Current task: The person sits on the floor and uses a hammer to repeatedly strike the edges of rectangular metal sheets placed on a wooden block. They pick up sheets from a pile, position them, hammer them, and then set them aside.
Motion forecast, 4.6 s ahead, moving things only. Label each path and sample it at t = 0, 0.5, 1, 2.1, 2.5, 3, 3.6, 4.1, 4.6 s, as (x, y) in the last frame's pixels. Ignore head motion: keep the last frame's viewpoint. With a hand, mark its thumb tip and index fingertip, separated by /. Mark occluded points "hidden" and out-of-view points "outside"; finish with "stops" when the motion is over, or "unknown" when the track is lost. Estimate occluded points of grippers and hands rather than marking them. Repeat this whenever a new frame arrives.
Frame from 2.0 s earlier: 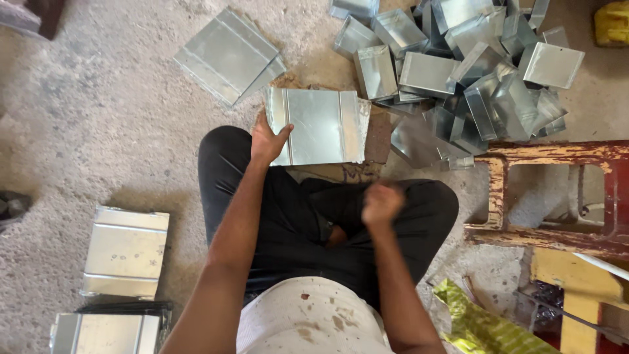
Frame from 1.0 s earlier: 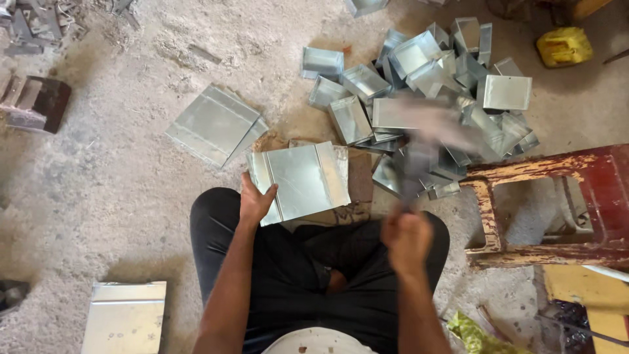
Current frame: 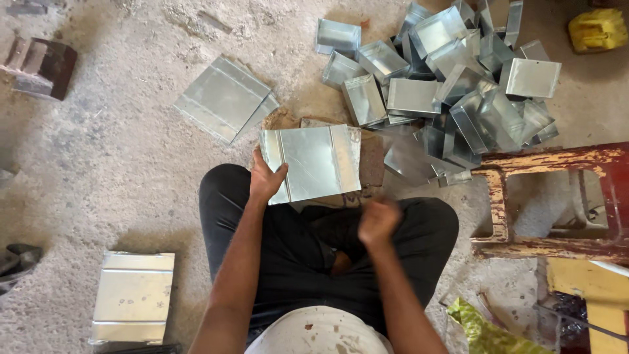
creased rectangular metal sheet: (311, 163) (308, 163) (308, 161) (310, 160) (310, 165) (314, 164) (311, 167) (308, 157) (310, 141)
hammer: (403, 172) (542, 243) (437, 117) (353, 156) (518, 178) (370, 139) (353, 155) (354, 153) (382, 180)
right hand: (383, 206)/(379, 201) (475, 230)/(451, 198) (418, 180)/(406, 192) (362, 180)/(362, 185) (464, 201)/(443, 185) (380, 183)/(377, 189) (359, 179)/(358, 185) (360, 176)/(352, 189) (372, 202)/(370, 211)

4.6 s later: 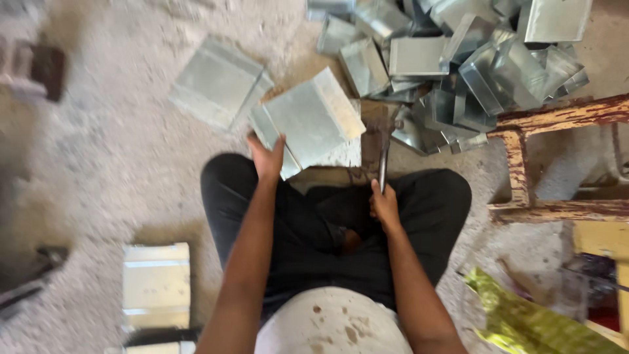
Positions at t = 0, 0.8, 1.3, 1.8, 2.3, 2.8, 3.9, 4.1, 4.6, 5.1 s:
creased rectangular metal sheet: (308, 122) (284, 121) (272, 117) (278, 125) (275, 125) (277, 120) (286, 112) (294, 109) (315, 108) (305, 108)
hammer: (384, 157) (369, 155) (367, 153) (346, 167) (345, 127) (341, 150) (363, 169) (377, 179) stops
left hand: (284, 137)/(255, 129) (261, 123)/(233, 99) (247, 143)/(230, 125) (259, 148)/(236, 136) (260, 150)/(233, 140) (264, 145)/(240, 138) (271, 137)/(250, 131) (283, 141)/(267, 135) (277, 119)/(269, 110) (279, 132)/(247, 104)
right hand: (374, 181)/(374, 190) (367, 147)/(387, 131) (362, 170)/(363, 168) (344, 168)/(352, 149) (343, 137)/(349, 115) (340, 151)/(347, 134) (361, 177)/(367, 165) (373, 178)/(368, 183) stops

